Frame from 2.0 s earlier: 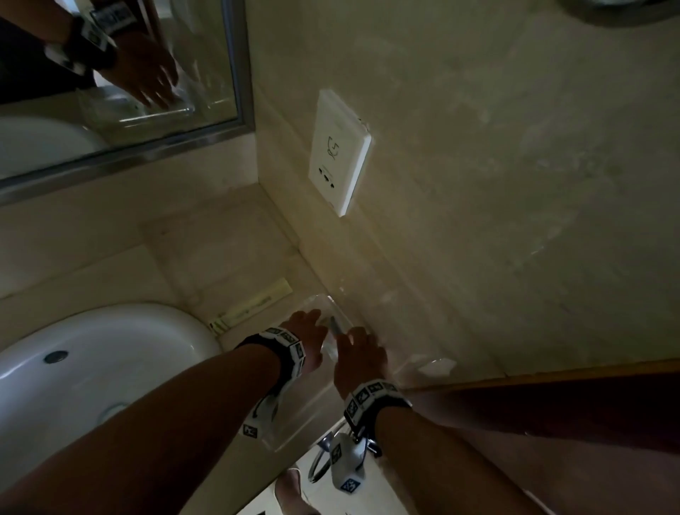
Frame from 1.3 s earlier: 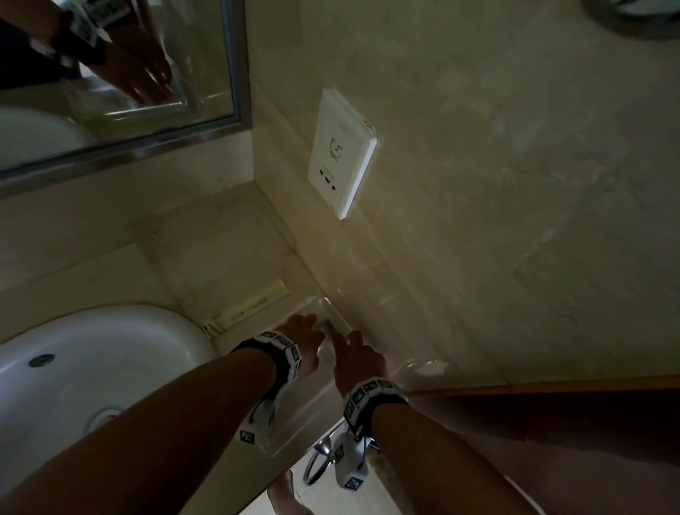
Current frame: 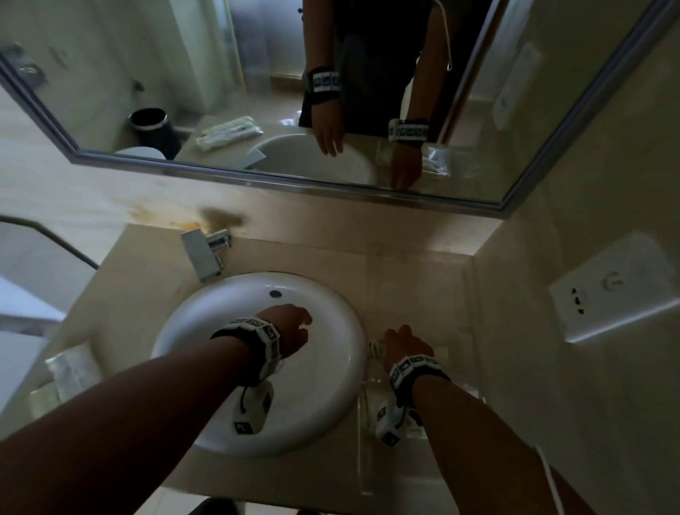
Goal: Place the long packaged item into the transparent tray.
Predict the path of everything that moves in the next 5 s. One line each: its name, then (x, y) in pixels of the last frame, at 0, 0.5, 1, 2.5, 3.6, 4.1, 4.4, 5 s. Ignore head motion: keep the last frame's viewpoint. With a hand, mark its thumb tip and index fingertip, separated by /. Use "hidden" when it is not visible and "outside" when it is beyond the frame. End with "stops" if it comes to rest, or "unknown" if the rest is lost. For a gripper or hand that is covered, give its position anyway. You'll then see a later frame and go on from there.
flat yellow toiletry packet: (408, 351) (408, 347) (407, 337) hidden hidden hidden hidden hidden
long yellow toiletry packets: (45, 401) (45, 401) (45, 401) (33, 430) (37, 400) (20, 368) (49, 324) (142, 299)
left hand: (304, 328)/(308, 316) (301, 330)/(304, 319) (263, 331)/(266, 318) (10, 418)/(21, 413) (28, 421)/(43, 421) (16, 356)/(11, 368) (44, 307)/(48, 307) (120, 266)/(125, 274)
right hand: (387, 359)/(391, 337) (392, 349)/(395, 338) (388, 340)/(387, 328) (54, 408)/(57, 413) (15, 416)/(33, 416) (26, 383)/(37, 382) (52, 332)/(69, 325) (141, 326)/(153, 331)

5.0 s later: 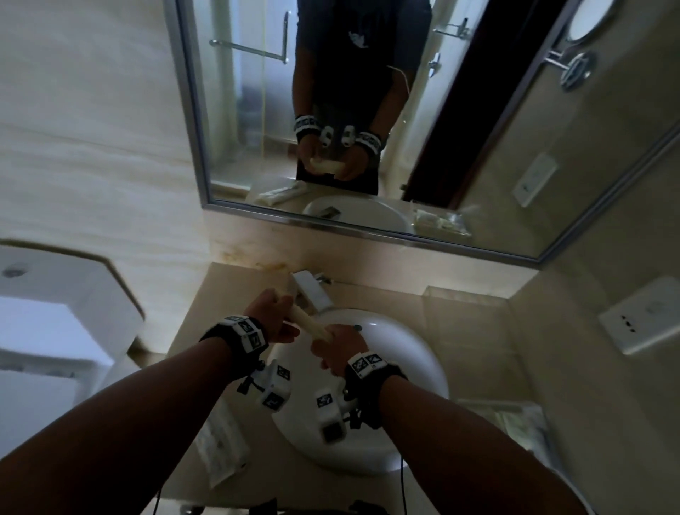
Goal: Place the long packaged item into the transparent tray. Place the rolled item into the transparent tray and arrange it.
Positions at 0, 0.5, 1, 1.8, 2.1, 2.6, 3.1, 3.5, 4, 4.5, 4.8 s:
long yellow toiletry packets: (308, 323) (389, 337) (466, 375) (524, 457) (518, 467) (516, 473) (510, 475) (507, 481) (500, 476) (494, 472) hidden
left hand: (292, 294)/(288, 302) (379, 339)/(364, 322) (451, 385)/(435, 383) (515, 471)/(495, 458) (501, 471)/(489, 457) (488, 467)/(483, 461) (484, 468)/(479, 450) (488, 492)/(477, 462) (479, 473)/(473, 451) (450, 414)/(443, 400) (364, 394)/(360, 385)
right hand: (313, 345)/(317, 351) (389, 350)/(390, 335) (460, 389)/(457, 375) (527, 470)/(521, 444) (526, 479)/(519, 449) (536, 488)/(518, 461) (536, 477)/(519, 462) (534, 482)/(515, 466) (519, 463)/(509, 453) (489, 416)/(476, 405) (427, 392)/(416, 385)

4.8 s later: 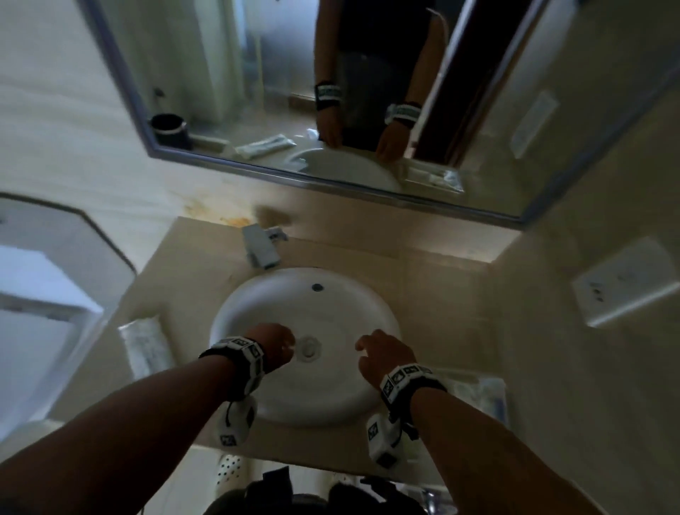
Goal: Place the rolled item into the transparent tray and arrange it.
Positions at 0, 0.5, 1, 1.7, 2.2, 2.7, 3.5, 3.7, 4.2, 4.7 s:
long white toiletry packets: (150, 356) (150, 356) (139, 366) (152, 358) (155, 352) (169, 329) (310, 333) (349, 341) (427, 372) (451, 415)
left hand: (291, 349)/(293, 341) (154, 350)/(155, 331) (134, 376)/(121, 353) (142, 369)/(151, 350) (147, 364)/(161, 341) (170, 319)/(158, 301) (301, 328)/(301, 339) (332, 329)/(332, 341) (405, 353)/(393, 368) (426, 408)/(410, 405)
right hand: (363, 352)/(356, 345) (242, 342)/(245, 326) (165, 375)/(180, 357) (146, 371)/(162, 368) (161, 367)/(166, 359) (182, 341)/(186, 343) (320, 344)/(323, 349) (364, 361)/(365, 343) (452, 385)/(451, 375) (483, 419)/(479, 409)

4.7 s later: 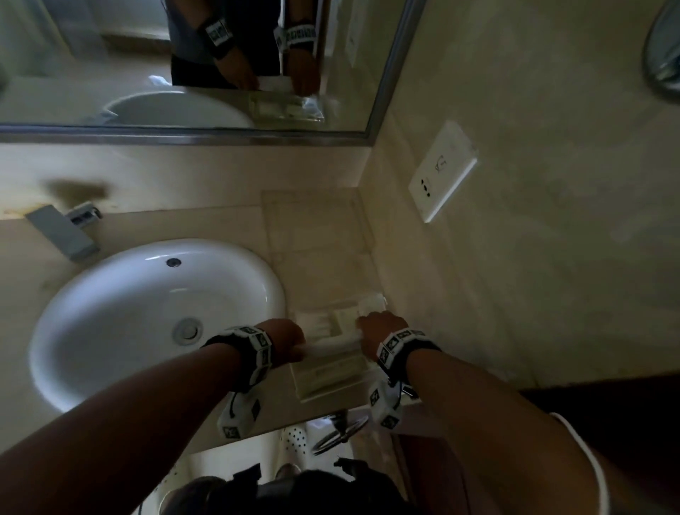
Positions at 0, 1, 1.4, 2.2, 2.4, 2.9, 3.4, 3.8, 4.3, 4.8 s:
left hand: (304, 350)/(291, 352) (306, 366)/(304, 347) (305, 365)/(297, 356) (301, 365)/(297, 357) (301, 366)/(295, 359) (291, 365)/(283, 360) (294, 361)/(283, 359) (294, 364)/(287, 365) (305, 332)/(299, 325) (324, 357)/(328, 328)
right hand: (365, 338)/(362, 330) (372, 357)/(370, 328) (369, 357)/(368, 331) (373, 355)/(373, 327) (371, 357)/(372, 333) (363, 352)/(373, 332) (364, 349)/(377, 327) (364, 352)/(377, 326) (352, 350)/(360, 313) (340, 358)/(346, 315)

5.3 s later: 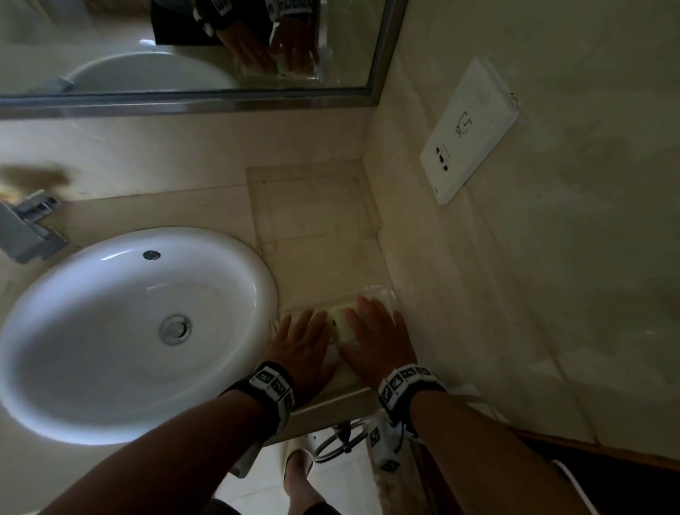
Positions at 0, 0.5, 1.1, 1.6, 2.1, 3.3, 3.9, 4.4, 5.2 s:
transparent plastic tray: (335, 353) (335, 353) (335, 353) (335, 353) (335, 353) (336, 353) (333, 336) (329, 308) (324, 282)
left hand: (337, 360)/(327, 323) (341, 366)/(331, 323) (338, 382)/(327, 347) (331, 382)/(325, 349) (292, 359)/(282, 320) (295, 398)/(290, 380) (288, 379)/(287, 361) (281, 345)/(282, 327) (277, 306)/(279, 293)
right hand: (340, 344)/(348, 306) (339, 345)/(337, 313) (335, 351)/(337, 315) (334, 350)/(342, 311) (362, 366)/(376, 329) (360, 367)/(389, 323) (359, 350)/(389, 308) (356, 315)/(381, 278) (347, 287)/(372, 261)

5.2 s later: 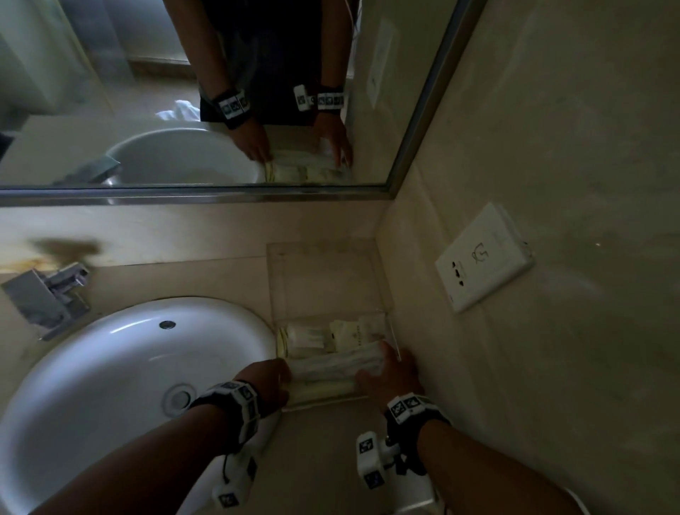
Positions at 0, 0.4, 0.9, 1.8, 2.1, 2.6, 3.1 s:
transparent plastic tray: (334, 361) (332, 354) (332, 347) (329, 329) (328, 322) (325, 306) (324, 299)
left hand: (286, 391)/(289, 375) (284, 383)/(288, 368) (282, 374)/(286, 360) (278, 353)/(276, 344) (277, 346)/(274, 337) (290, 338)/(266, 304) (293, 340)/(278, 289)
right hand: (358, 372)/(382, 343) (358, 364)/(381, 336) (359, 356)/(380, 330) (359, 346)/(377, 319) (353, 339)/(369, 316) (350, 319)/(362, 304) (351, 323)/(359, 312)

